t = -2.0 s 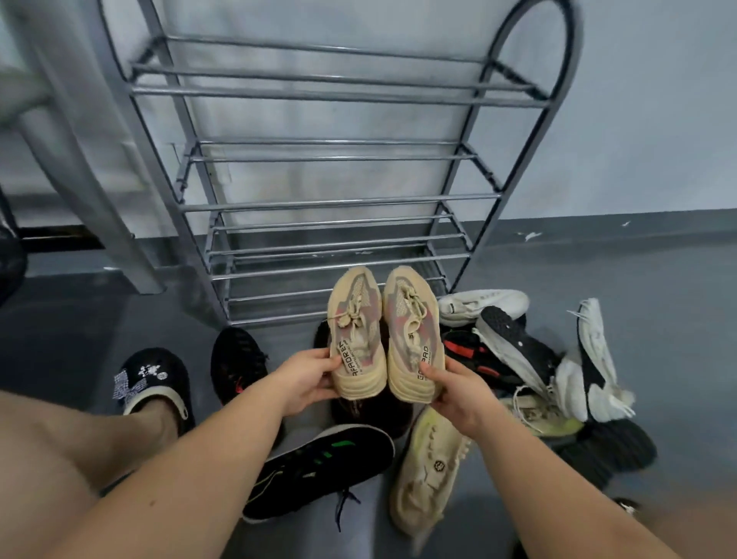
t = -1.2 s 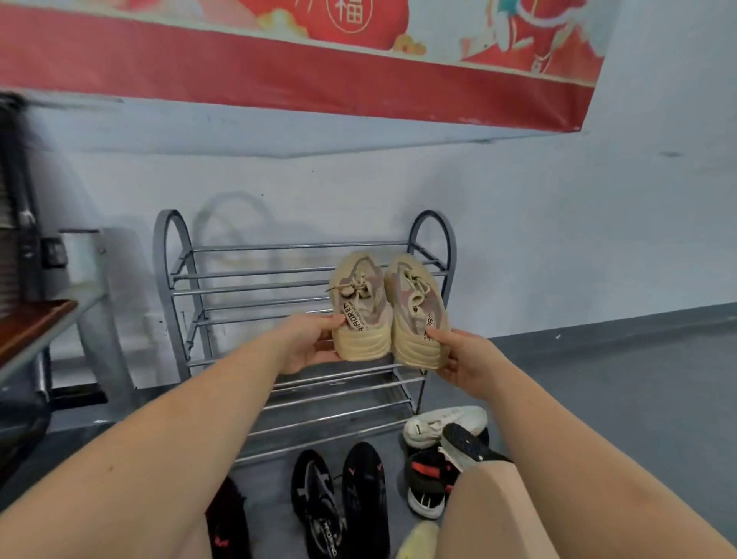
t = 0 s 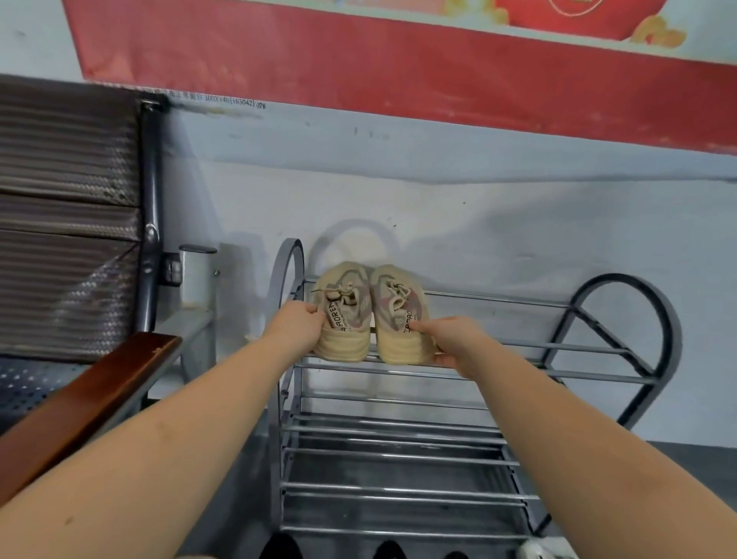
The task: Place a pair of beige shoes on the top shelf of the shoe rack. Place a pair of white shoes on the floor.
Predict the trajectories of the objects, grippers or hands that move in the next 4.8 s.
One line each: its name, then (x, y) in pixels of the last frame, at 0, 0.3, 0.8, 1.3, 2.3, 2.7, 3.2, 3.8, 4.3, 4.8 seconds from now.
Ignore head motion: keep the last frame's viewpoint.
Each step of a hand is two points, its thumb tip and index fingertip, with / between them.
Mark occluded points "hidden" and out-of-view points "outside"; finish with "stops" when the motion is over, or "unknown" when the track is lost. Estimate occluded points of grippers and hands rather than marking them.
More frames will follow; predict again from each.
left hand: (320, 311)/(325, 325) (323, 313)/(324, 325) (440, 458)/(439, 395) outside outside outside (500, 551)/(494, 556) outside outside outside
right hand: (404, 326)/(412, 331) (415, 319)/(420, 340) (458, 481)/(469, 414) outside outside outside outside outside outside outside

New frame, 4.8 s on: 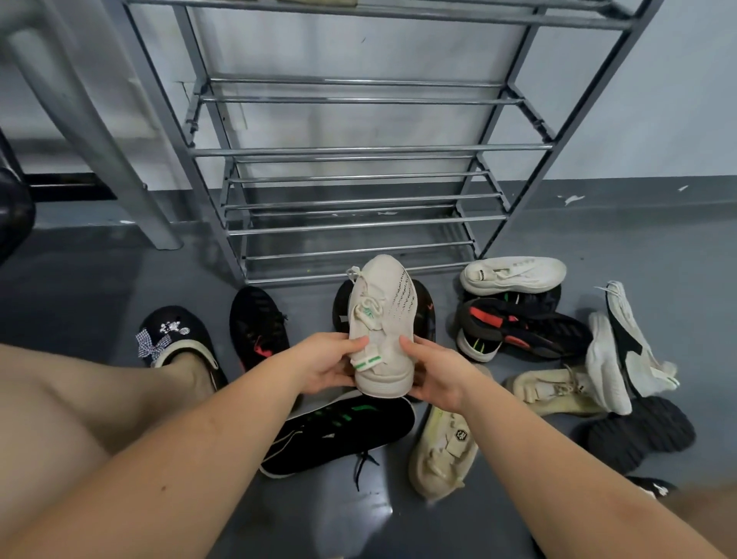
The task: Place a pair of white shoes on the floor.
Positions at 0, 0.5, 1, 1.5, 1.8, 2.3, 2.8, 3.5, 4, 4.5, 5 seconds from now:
white sneaker with green accents and black sole: (382, 326) (399, 362) (322, 341) (309, 342) (310, 329) (310, 321) stops
white sneaker with black lettering: (606, 363) (606, 363) (606, 363) (606, 363) (606, 363) (606, 363) (606, 363) (603, 368) (589, 345) (472, 305) (422, 348)
left hand: (368, 342)/(375, 343) (385, 380)/(389, 379) (317, 353)/(323, 357) (302, 330)/(295, 343) (330, 350)/(317, 315) (436, 398)/(445, 356) (539, 361)/(543, 325) (618, 378)/(590, 365) (590, 336)/(573, 316) (461, 320)/(450, 285) (394, 320)/(380, 330)
right hand: (395, 341)/(386, 335) (412, 372)/(405, 381) (344, 343)/(341, 343) (321, 343)/(327, 342) (357, 366)/(370, 331) (479, 407)/(494, 365) (607, 391)/(623, 366) (631, 387)/(639, 400) (580, 350)/(562, 364) (481, 289)/(454, 323) (414, 361)/(393, 353)

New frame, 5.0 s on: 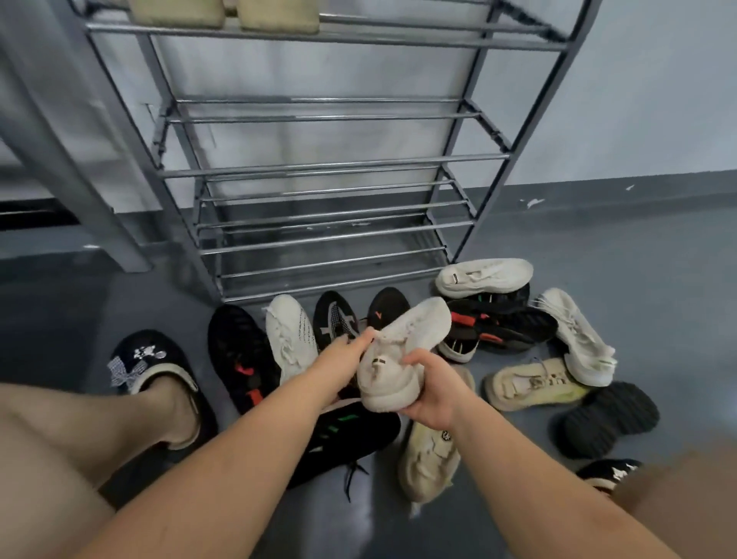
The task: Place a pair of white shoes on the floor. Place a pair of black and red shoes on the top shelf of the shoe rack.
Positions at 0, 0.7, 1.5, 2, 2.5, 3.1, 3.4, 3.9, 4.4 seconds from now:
white sneaker with black lettering: (402, 353) (376, 369) (364, 370) (376, 384) (370, 381) stops
black and red sneaker: (497, 326) (497, 326) (497, 326) (497, 326) (497, 326) (489, 319) (481, 326) (417, 342) (373, 327)
left hand: (373, 328)/(360, 338) (362, 379)/(364, 375) (353, 393)/(358, 392) (378, 373)/(362, 350) (445, 330)/(440, 302) (458, 314)/(440, 302) (454, 314)/(440, 315) (395, 327)/(400, 331) (347, 353)/(355, 362)
right hand: (395, 366)/(375, 360) (390, 392)/(382, 383) (380, 388)/(371, 379) (412, 378)/(420, 370) (498, 344)/(507, 322) (478, 312)/(488, 295) (471, 309)/(480, 307) (424, 316)/(431, 309) (357, 348)/(370, 347)

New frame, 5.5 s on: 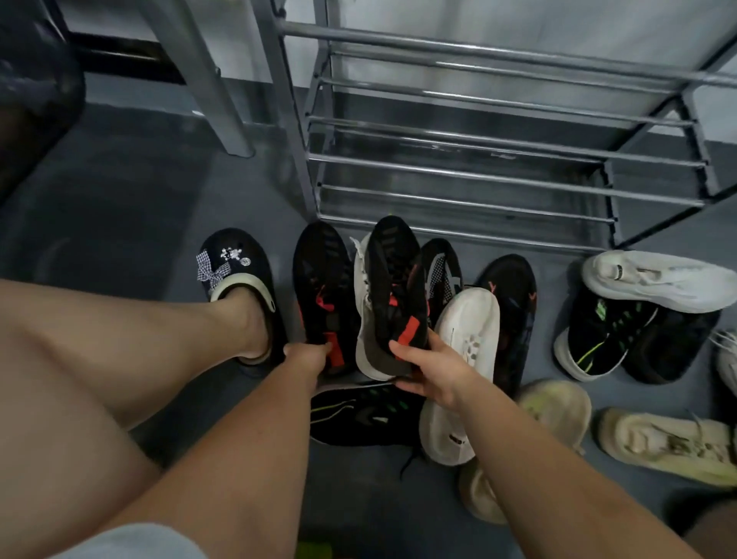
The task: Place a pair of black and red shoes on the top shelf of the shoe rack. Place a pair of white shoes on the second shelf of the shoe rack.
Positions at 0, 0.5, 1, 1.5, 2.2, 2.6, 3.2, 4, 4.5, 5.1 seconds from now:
black and red sneaker: (394, 295) (408, 298) (447, 294) (584, 274) outside outside outside outside outside outside
black and red sneaker: (324, 297) (320, 293) (371, 280) (483, 256) outside outside outside outside outside outside
left hand: (331, 341)/(313, 348) (298, 321)/(300, 322) (344, 317)/(350, 315) (465, 311)/(473, 306) outside unknown
right hand: (388, 347)/(395, 327) (412, 340)/(416, 325) (449, 353)/(457, 338) (612, 367)/(624, 331) unknown

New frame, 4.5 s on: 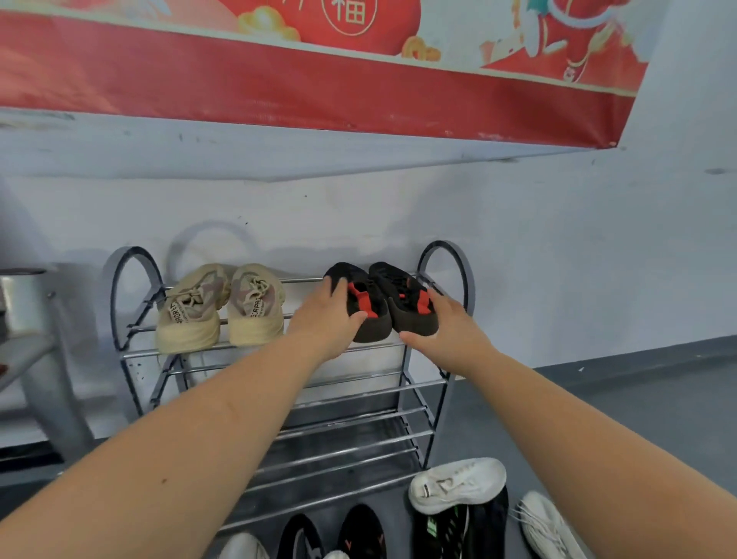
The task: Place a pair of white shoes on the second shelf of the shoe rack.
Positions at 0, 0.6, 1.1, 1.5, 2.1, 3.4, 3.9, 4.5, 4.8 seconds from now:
white sneaker with black lettering: (336, 554) (336, 554) (336, 554) (336, 554) (336, 554) (336, 554) (336, 554) outside outside
white sneaker with black lettering: (457, 484) (457, 484) (457, 484) (457, 484) (452, 484) outside outside outside outside
left hand: (363, 308)/(342, 277) (377, 516)/(378, 451) (406, 546)/(406, 496) (421, 500)/(413, 470) (425, 487)/(422, 491) outside outside outside outside
right hand: (401, 331)/(424, 285) (387, 526)/(395, 453) outside/(452, 514) (446, 500)/(453, 468) (443, 475)/(449, 464) outside outside outside outside

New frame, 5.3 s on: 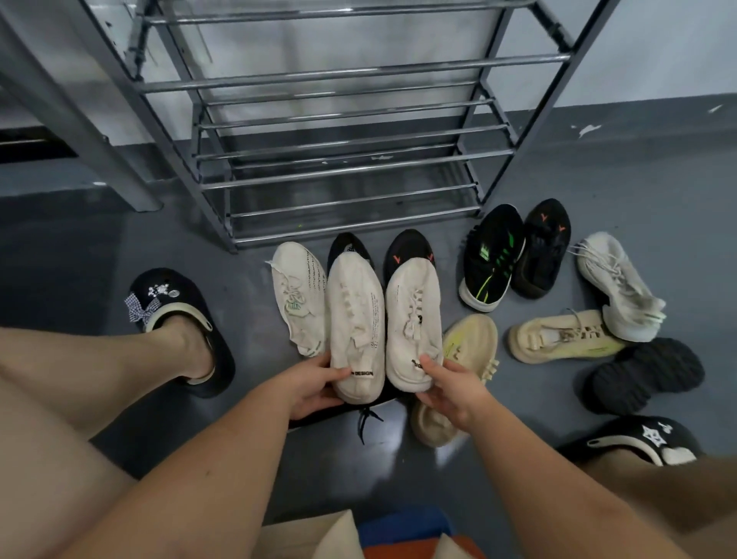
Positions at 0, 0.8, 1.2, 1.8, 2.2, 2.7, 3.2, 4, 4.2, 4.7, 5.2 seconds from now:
white sneaker with black lettering: (413, 324) (400, 397) (393, 331) (396, 333) (393, 328) (414, 296) (492, 217) outside outside outside (264, 4)
white sneaker with black lettering: (356, 327) (385, 306) (337, 330) (338, 343) (336, 341) (349, 301) (406, 222) outside outside (186, 14) (186, 17)
left hand: (352, 372)/(356, 356) (378, 333)/(381, 334) (338, 358)/(341, 349) (341, 401)/(342, 379) (333, 387)/(338, 372) (337, 339)/(344, 328) (386, 269)/(398, 258) (249, 56)/(269, 59) (191, 39)/(200, 38) (175, 38)/(189, 42) (173, 38)/(194, 55)
right hand: (417, 359)/(416, 359) (390, 347)/(387, 339) (367, 345)/(395, 337) (394, 382)/(411, 379) (389, 365)/(399, 369) (422, 325)/(417, 328) (502, 259)/(492, 262) (413, 31)/(405, 56) (332, 15)/(341, 46) (300, 16)/(321, 40) (292, 24)/(314, 48)

